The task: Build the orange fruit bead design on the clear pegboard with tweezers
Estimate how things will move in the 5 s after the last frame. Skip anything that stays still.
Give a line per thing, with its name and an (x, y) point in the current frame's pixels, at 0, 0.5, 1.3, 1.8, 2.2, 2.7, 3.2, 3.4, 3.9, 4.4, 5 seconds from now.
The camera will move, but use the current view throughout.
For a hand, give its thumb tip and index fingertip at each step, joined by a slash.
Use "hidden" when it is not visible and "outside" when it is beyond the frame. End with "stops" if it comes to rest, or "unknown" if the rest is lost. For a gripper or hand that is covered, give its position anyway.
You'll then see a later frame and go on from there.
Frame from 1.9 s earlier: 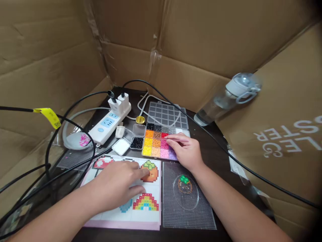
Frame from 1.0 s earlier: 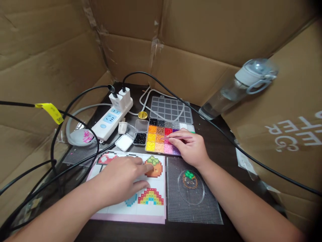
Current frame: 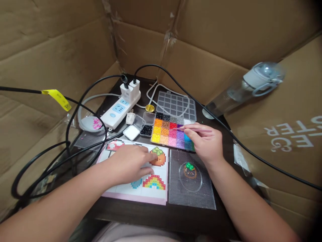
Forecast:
pink tweezers: (191, 128) (217, 159) (221, 179) (220, 179) (220, 177) (196, 135) (184, 132) (184, 132) (183, 132) (190, 132) (222, 169)
right hand: (184, 128)/(182, 128) (209, 157)/(208, 156) (213, 175)/(210, 174) (212, 176)/(210, 174) (213, 175)/(212, 174) (188, 134)/(185, 133) (177, 131)/(174, 131) (176, 132)/(174, 132) (175, 132)/(173, 132) (182, 131)/(180, 131) (214, 168)/(211, 166)

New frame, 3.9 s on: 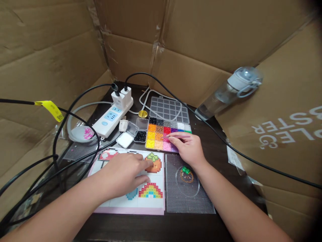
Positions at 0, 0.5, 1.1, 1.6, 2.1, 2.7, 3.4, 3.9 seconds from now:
pink tweezers: (176, 136) (183, 136) (217, 171) (219, 184) (218, 184) (219, 180) (179, 135) (177, 136)
right hand: (168, 137)/(167, 137) (175, 135)/(173, 136) (209, 171)/(206, 168) (210, 180)/(207, 179) (209, 179)/(206, 179) (211, 177)/(208, 175) (172, 134)/(170, 134) (170, 136)/(168, 137)

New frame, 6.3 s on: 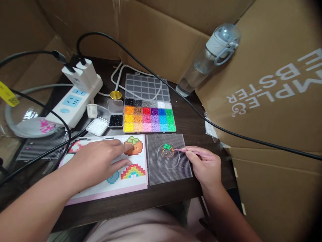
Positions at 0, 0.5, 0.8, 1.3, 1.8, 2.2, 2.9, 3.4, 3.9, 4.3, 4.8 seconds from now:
pink tweezers: (194, 152) (193, 152) (193, 151) (196, 144) (158, 112) (153, 115) (152, 115) (152, 114) (152, 115) (173, 117) (194, 148)
right hand: (186, 149)/(183, 150) (186, 150)/(183, 149) (186, 150)/(183, 149) (190, 143)/(186, 143) (149, 112)/(148, 114) (145, 116)/(143, 118) (144, 116)/(144, 118) (145, 116)/(144, 118) (145, 116)/(144, 118) (164, 116)/(162, 117) (188, 148)/(185, 147)

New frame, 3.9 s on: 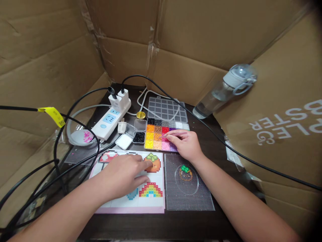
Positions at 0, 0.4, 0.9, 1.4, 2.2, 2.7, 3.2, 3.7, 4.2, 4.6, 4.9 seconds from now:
pink tweezers: (173, 135) (194, 140) (216, 175) (217, 182) (216, 182) (232, 174) (201, 128) (191, 130) (189, 129) (178, 132) (177, 133)
right hand: (167, 135)/(165, 137) (186, 138)/(183, 139) (210, 174)/(206, 172) (208, 179)/(206, 178) (207, 179)/(206, 178) (234, 176)/(236, 176) (204, 128)/(207, 129) (186, 127)/(185, 128) (185, 127)/(184, 128) (172, 131)/(170, 131) (170, 134)/(168, 134)

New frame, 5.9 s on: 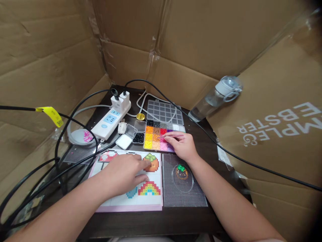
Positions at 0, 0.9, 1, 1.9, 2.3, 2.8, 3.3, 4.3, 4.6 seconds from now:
pink tweezers: (172, 136) (172, 136) (172, 136) (203, 167) (208, 176) (209, 178) (209, 177) (212, 174) (213, 165)
right hand: (165, 137)/(163, 137) (165, 137)/(163, 138) (165, 136)/(163, 137) (200, 166)/(195, 165) (202, 175)/(199, 174) (201, 176)/(199, 176) (201, 175)/(199, 176) (206, 172)/(204, 171) (207, 164)/(202, 162)

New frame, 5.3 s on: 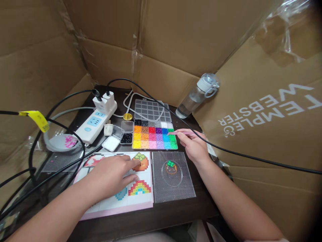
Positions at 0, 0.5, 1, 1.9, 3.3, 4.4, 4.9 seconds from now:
pink tweezers: (185, 134) (162, 132) (160, 134) (159, 134) (193, 164) (197, 172) (197, 172)
right hand: (177, 132)/(175, 133) (157, 132)/(154, 133) (154, 134)/(152, 135) (153, 134)/(151, 136) (187, 162)/(185, 162) (191, 170)/(187, 170) (190, 169)/(187, 170)

